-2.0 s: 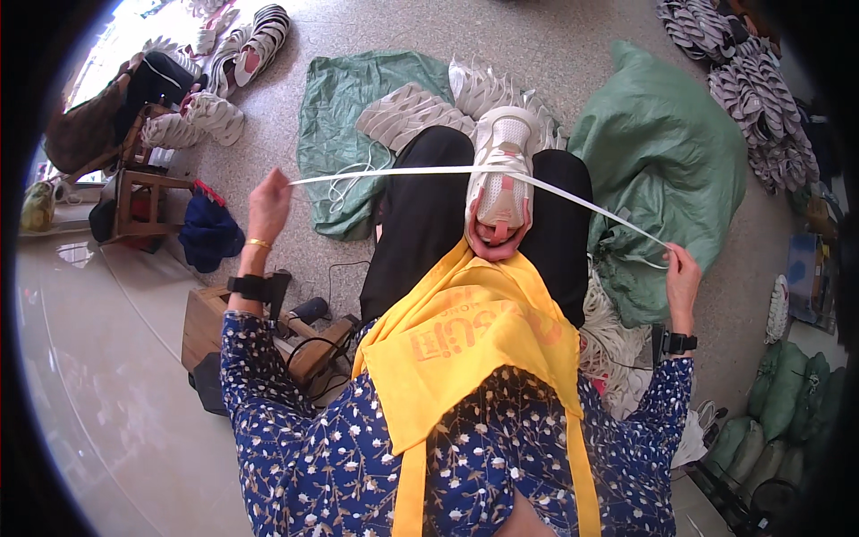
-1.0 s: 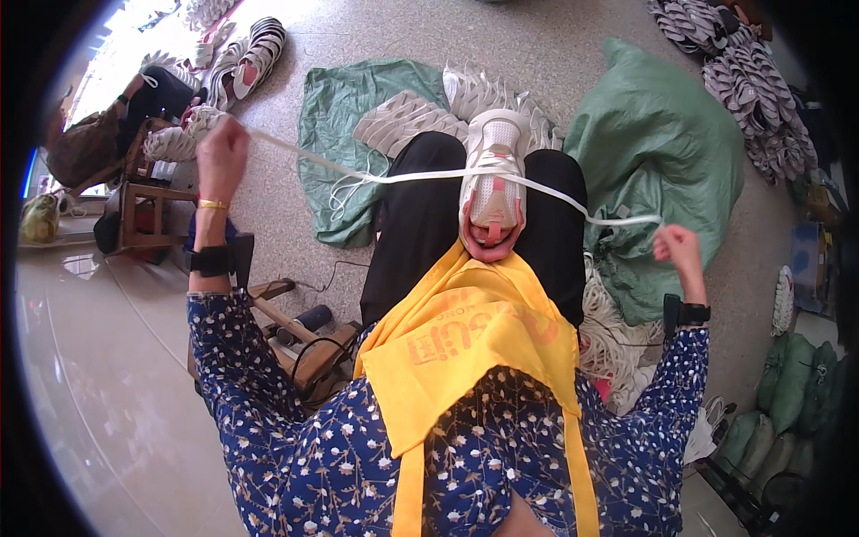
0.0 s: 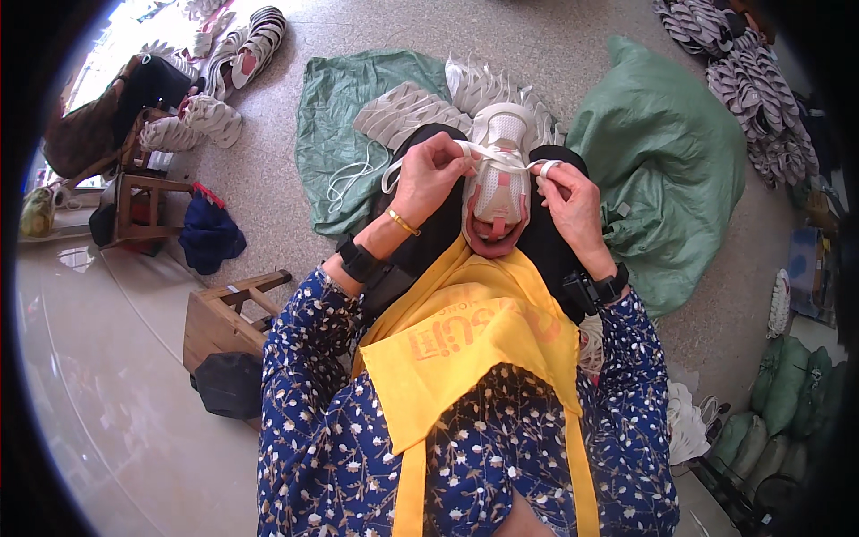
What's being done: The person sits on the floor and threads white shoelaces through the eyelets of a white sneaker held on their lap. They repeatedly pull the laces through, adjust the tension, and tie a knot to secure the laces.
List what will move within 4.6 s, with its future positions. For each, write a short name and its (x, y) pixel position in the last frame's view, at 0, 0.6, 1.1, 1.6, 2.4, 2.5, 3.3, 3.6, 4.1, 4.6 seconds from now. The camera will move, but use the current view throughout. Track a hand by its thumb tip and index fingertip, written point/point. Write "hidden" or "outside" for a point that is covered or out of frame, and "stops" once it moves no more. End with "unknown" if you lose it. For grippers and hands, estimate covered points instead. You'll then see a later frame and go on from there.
left hand: (469, 159)/(465, 161) (475, 167)/(466, 167) (469, 166)/(460, 165) (471, 167)/(458, 164) (479, 183)/(475, 163) (478, 183)/(475, 163) (475, 182)/(470, 170) (478, 183)/(477, 171) (479, 178)/(474, 167) (482, 173)/(473, 171)
right hand: (542, 178)/(535, 169) (539, 176)/(537, 171) (536, 175)/(537, 171) (532, 178)/(540, 175) (535, 186)/(531, 177) (533, 186)/(528, 179) (497, 189)/(497, 177) (492, 180)/(494, 174) (532, 189)/(538, 190) (577, 173)/(581, 183)

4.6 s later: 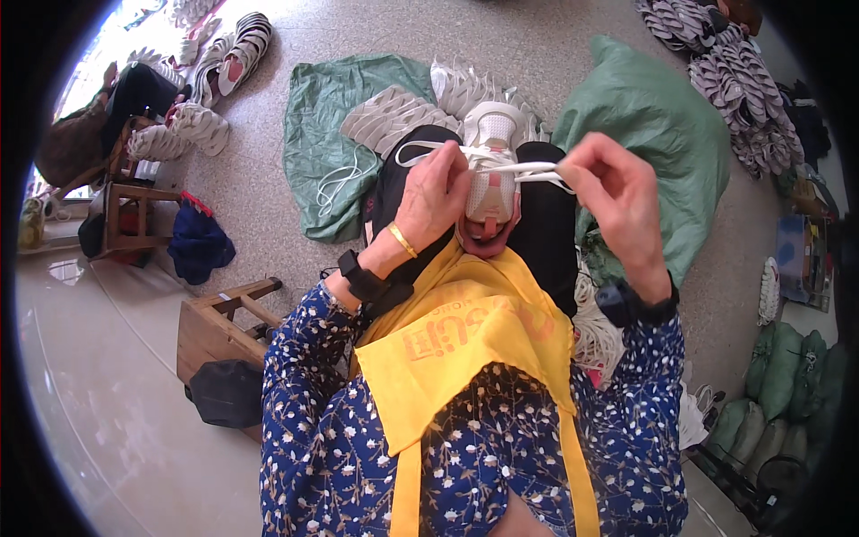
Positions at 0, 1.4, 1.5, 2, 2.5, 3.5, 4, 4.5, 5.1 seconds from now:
white shoelace: (499, 166) (490, 170) (488, 171) (489, 172) (487, 174) stops
left hand: (470, 172)/(461, 170) (461, 171)/(456, 164) (458, 165)/(453, 160) (468, 163)/(463, 154) (462, 167)/(456, 154) (465, 185)/(455, 180) (403, 190)/(389, 182) (427, 203)/(410, 187) (468, 182)/(462, 166)
right hand: (564, 168)/(568, 177) (548, 189)/(543, 187) (532, 192)/(530, 188) (519, 193)/(519, 189) (528, 201)/(532, 208) (510, 174)/(514, 169) (502, 187)/(517, 168) (509, 193)/(520, 188) (520, 201)/(516, 199)

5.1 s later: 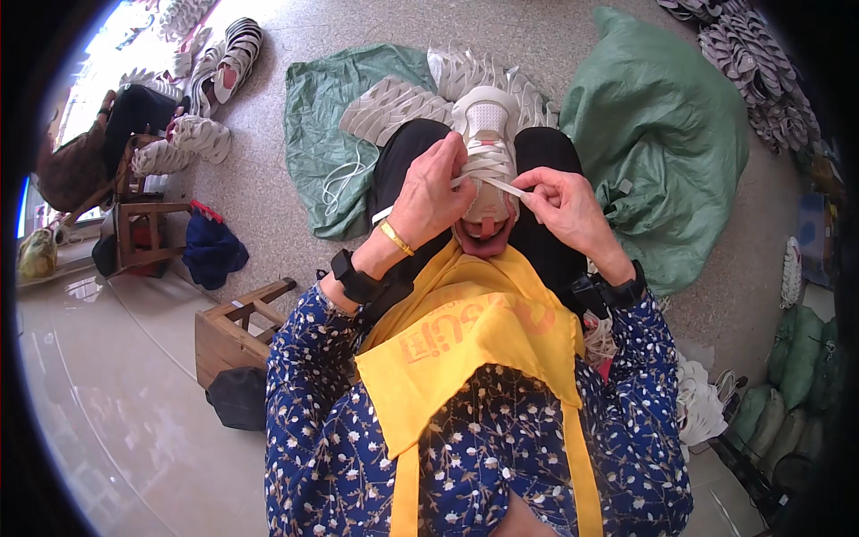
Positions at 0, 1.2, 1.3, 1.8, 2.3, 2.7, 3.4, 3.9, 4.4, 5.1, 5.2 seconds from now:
white shoelace: (486, 172) (487, 176) (488, 175) (485, 177) (477, 175) (476, 168) (472, 160) (479, 154) (480, 152) stops
left hand: (467, 177)/(459, 161) (467, 184)/(480, 166) (467, 183)/(485, 165) (458, 174)/(448, 171) (396, 142)/(377, 151) (441, 174)/(439, 164) (463, 184)/(455, 183) (471, 178)/(463, 176) (473, 174)/(467, 171) (479, 175)/(475, 173) (478, 175)/(475, 174)
right hand: (524, 192)/(520, 190) (522, 200)/(523, 204) (524, 198)/(523, 207) (591, 235)/(585, 235) (582, 241)/(581, 243) (494, 205)/(496, 207) (492, 229)/(490, 222) (495, 225)/(500, 220) stops

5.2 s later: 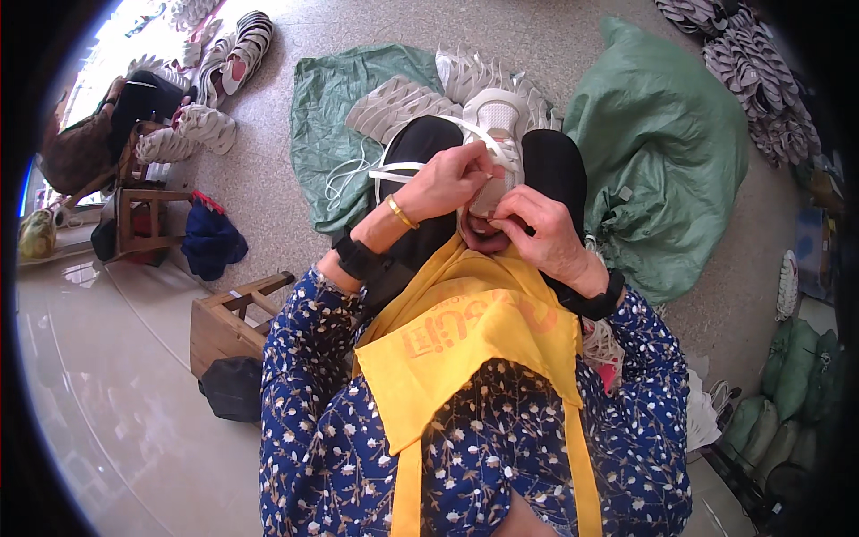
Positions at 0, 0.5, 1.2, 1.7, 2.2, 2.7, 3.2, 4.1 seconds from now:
white shoelace: (489, 145) (487, 146) (490, 162) (505, 170) (508, 169) (490, 166) (477, 159) (502, 167)
left hand: (485, 175)/(481, 173) (501, 169)/(474, 167) (429, 135)/(422, 138) (473, 161)/(469, 152) (481, 148)/(489, 140) (439, 163)/(445, 150) (463, 153)/(456, 153) (495, 185)/(482, 175)
right hand: (503, 220)/(505, 214) (516, 176)/(515, 171) (613, 158)/(598, 161) (709, 223)/(703, 215) (642, 219)/(640, 213) (549, 170)/(543, 164) (486, 163)/(481, 172) (544, 184)/(543, 170)

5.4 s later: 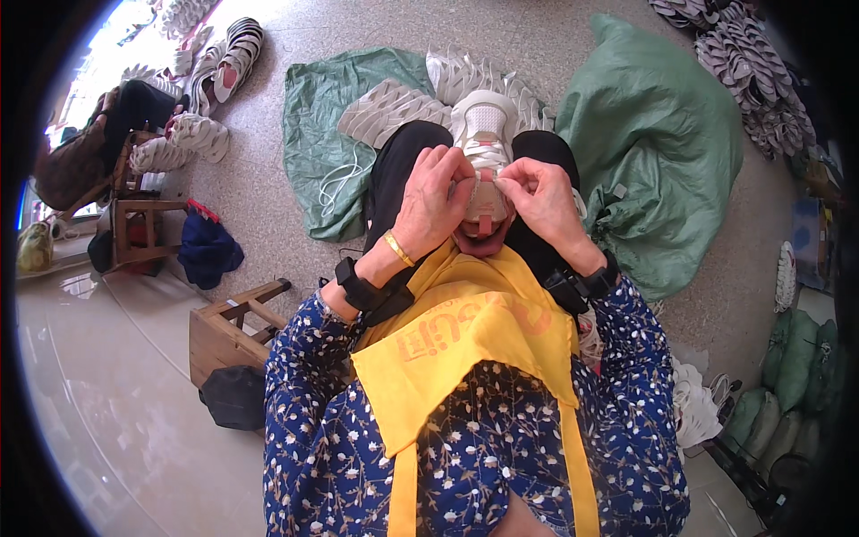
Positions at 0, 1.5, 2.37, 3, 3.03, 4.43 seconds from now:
left hand: (466, 181)/(463, 174) (312, 192)/(307, 194) (444, 188)/(446, 174) (413, 190)/(412, 185) (407, 189)/(406, 184) (252, 196)/(249, 194)
right hand: (497, 178)/(501, 181) (524, 185)/(526, 169) (552, 180)/(550, 175) (592, 186)/(593, 183) (599, 188)/(599, 185) (634, 228)/(636, 235)

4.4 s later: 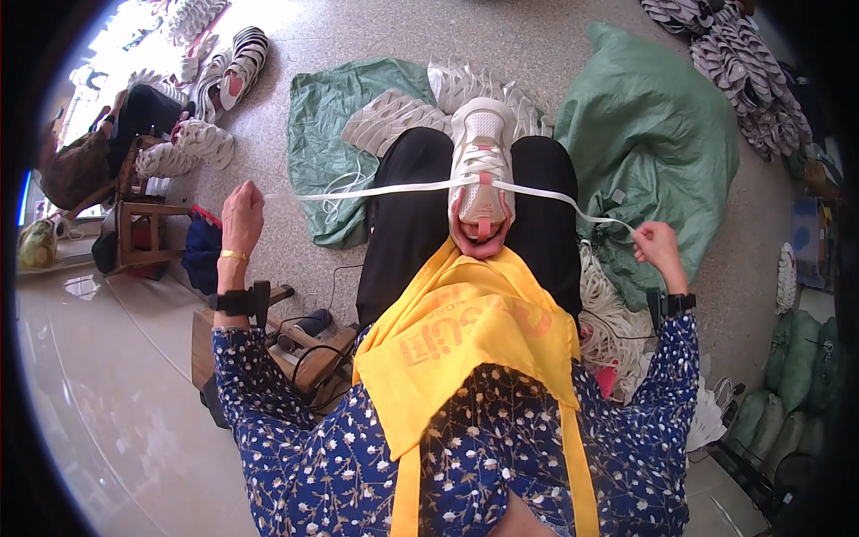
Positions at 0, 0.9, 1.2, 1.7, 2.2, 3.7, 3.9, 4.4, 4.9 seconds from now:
left hand: (257, 198)/(255, 196) (444, 194)/(431, 193) (444, 173)/(434, 173) (445, 179)/(437, 177) (445, 178)/(439, 178) (454, 184)/(442, 181) (458, 185)/(446, 181) (463, 196)/(448, 184) (458, 183)/(452, 175)
right hand: (634, 232)/(636, 239) (526, 166)/(524, 168) (524, 177)/(523, 176) (522, 181)/(524, 179) (519, 179)/(524, 176) (528, 197)/(539, 194) (515, 201)/(528, 191) (518, 192)/(520, 180) (518, 193)/(513, 183)

